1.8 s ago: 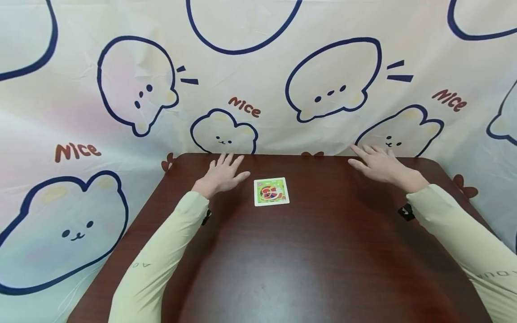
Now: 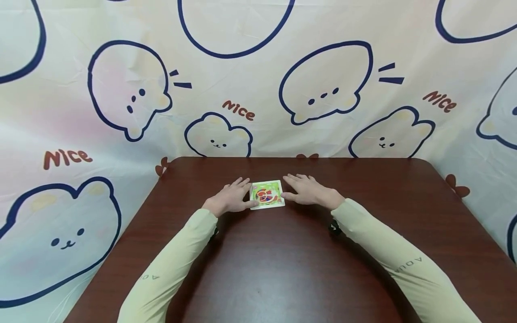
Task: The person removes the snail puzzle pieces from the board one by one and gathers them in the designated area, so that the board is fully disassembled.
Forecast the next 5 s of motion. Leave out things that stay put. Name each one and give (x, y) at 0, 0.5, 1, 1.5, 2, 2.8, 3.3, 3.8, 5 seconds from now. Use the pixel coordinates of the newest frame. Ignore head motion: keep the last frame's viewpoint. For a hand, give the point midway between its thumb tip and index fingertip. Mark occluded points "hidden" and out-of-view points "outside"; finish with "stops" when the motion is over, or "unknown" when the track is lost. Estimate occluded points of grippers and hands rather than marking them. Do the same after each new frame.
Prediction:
white-framed snail puzzle board: (267, 195) (267, 194) (270, 197) (275, 200) (281, 205) (299, 213) (305, 216) stops
right hand: (277, 186) (273, 194) (275, 200) (281, 202) (287, 208) (305, 216) (312, 218) stops

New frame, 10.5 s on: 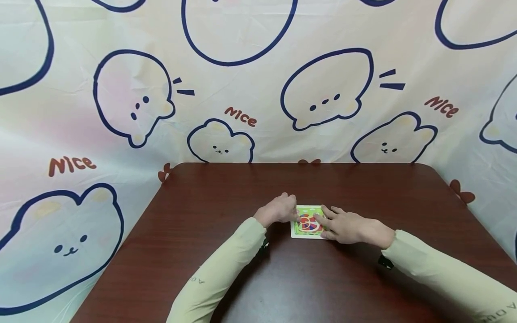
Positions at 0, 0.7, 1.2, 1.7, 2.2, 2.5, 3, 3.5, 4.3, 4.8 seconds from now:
green corner jigsaw piece: hidden hidden hidden hidden hidden (298, 210) (296, 208) (283, 205) (261, 209) (254, 213)
left hand: (292, 215) (293, 214) (294, 215) (293, 214) (293, 212) (294, 211) (292, 204) (278, 202) (256, 207) (248, 210)

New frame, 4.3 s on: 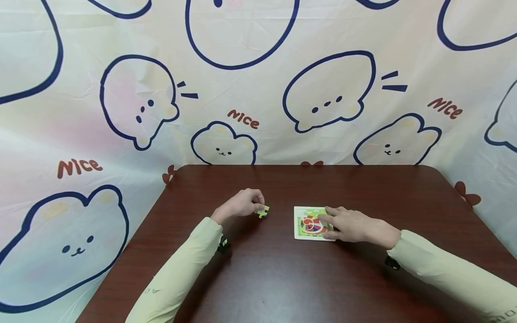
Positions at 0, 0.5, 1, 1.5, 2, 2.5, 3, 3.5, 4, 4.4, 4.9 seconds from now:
green corner jigsaw piece: (263, 211) (256, 214) (248, 214) (240, 216) stops
left hand: (258, 208) (250, 211) (242, 212) (234, 214) (234, 215) (237, 208) (265, 204) (290, 205) (301, 212) (305, 217) (306, 221)

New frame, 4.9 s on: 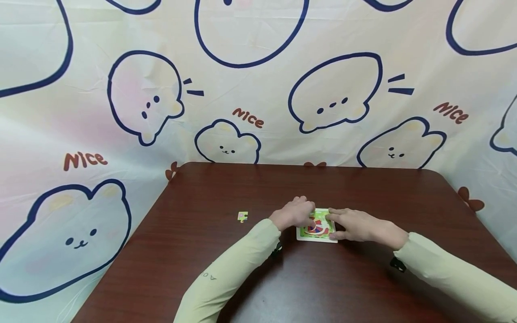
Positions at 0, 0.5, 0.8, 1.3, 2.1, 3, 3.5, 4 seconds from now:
left hand: (308, 221) (308, 221) (308, 218) (308, 215) (308, 214) (311, 214) (310, 211) (300, 210)

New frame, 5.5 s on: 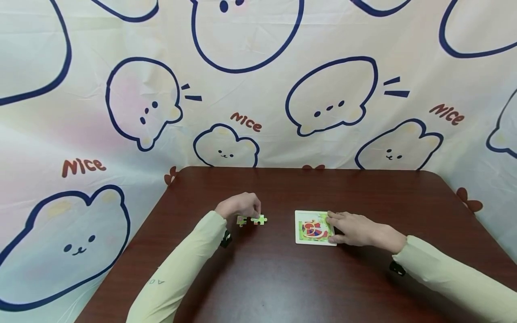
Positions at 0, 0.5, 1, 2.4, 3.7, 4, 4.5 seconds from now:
left hand: (253, 218) (253, 219) (254, 218) (289, 215) (316, 218) stops

